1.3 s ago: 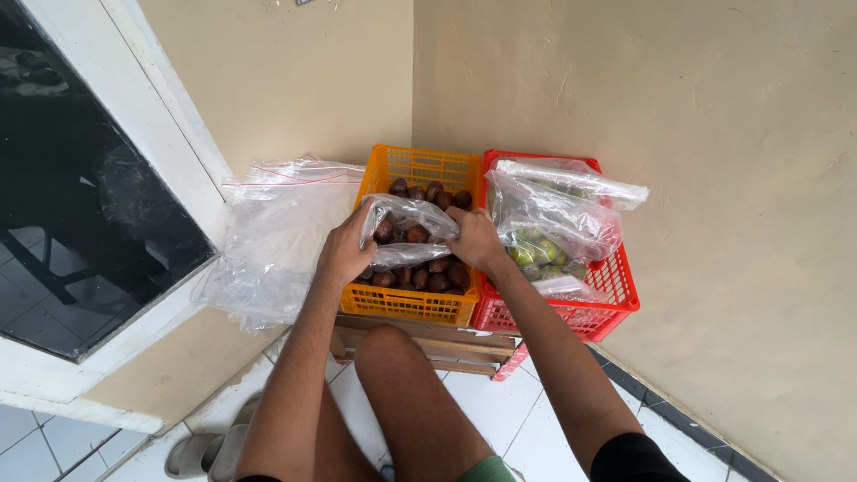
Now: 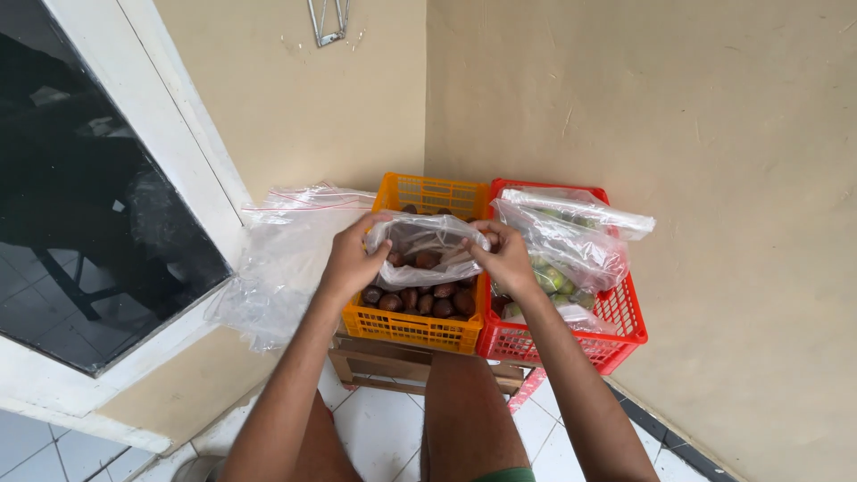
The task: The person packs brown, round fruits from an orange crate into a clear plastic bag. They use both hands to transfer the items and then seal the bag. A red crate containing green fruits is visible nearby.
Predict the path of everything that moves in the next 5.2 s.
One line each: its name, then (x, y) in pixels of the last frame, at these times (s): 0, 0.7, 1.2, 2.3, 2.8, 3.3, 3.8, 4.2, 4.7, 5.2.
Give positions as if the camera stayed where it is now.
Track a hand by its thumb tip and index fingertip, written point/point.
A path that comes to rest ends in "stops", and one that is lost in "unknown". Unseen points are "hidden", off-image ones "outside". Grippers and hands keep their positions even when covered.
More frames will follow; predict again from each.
clear zip bag of brown fruits: (426, 252) (415, 262) (417, 274) (419, 269) (414, 268) (418, 267) (420, 272) (412, 270) (412, 264) (407, 271)
left hand: (390, 243)/(392, 215) (379, 261)/(379, 256) (349, 262)/(348, 263) (365, 247)/(364, 260) (340, 247)/(332, 264) (363, 271)/(360, 258) (367, 276)/(366, 275) (321, 255)/(317, 266) (319, 260)/(323, 251) (299, 254)/(338, 254)
right hand: (467, 247)/(470, 230) (465, 248)/(462, 243) (489, 261)/(483, 248) (467, 244)/(479, 260) (493, 249)/(498, 246) (476, 243)/(483, 234) (478, 261)/(480, 248) (513, 241)/(499, 225) (509, 242)/(495, 220) (516, 250)/(504, 233)

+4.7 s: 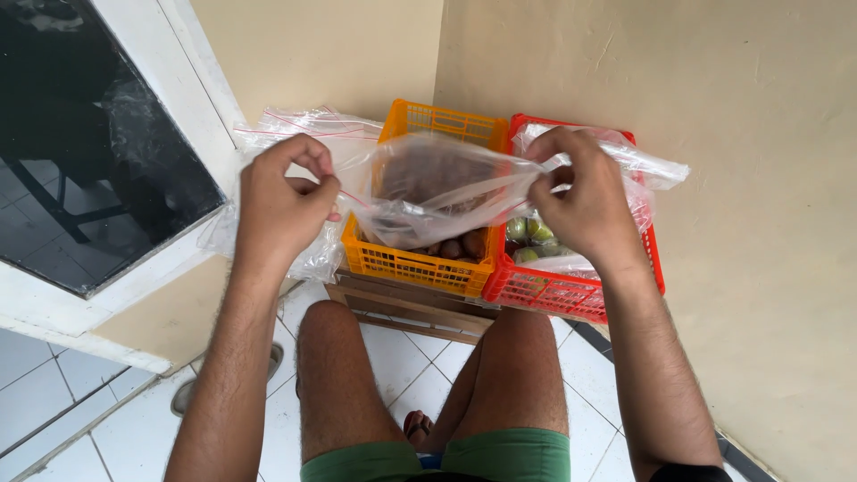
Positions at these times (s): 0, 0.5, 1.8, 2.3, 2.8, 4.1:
clear zip bag of brown fruits: (433, 198) (428, 205) (429, 204) (434, 208) (429, 210) (411, 239)
left hand: (326, 186)/(331, 176) (303, 178)/(349, 181) (327, 200)/(327, 194) (327, 213)/(332, 202) (322, 187)/(318, 181) (323, 194)/(324, 191)
right hand: (544, 180)/(530, 153) (552, 189)/(541, 168) (556, 169)/(550, 164) (568, 170)/(554, 171) (550, 195)/(558, 182) (392, 293)/(372, 228)

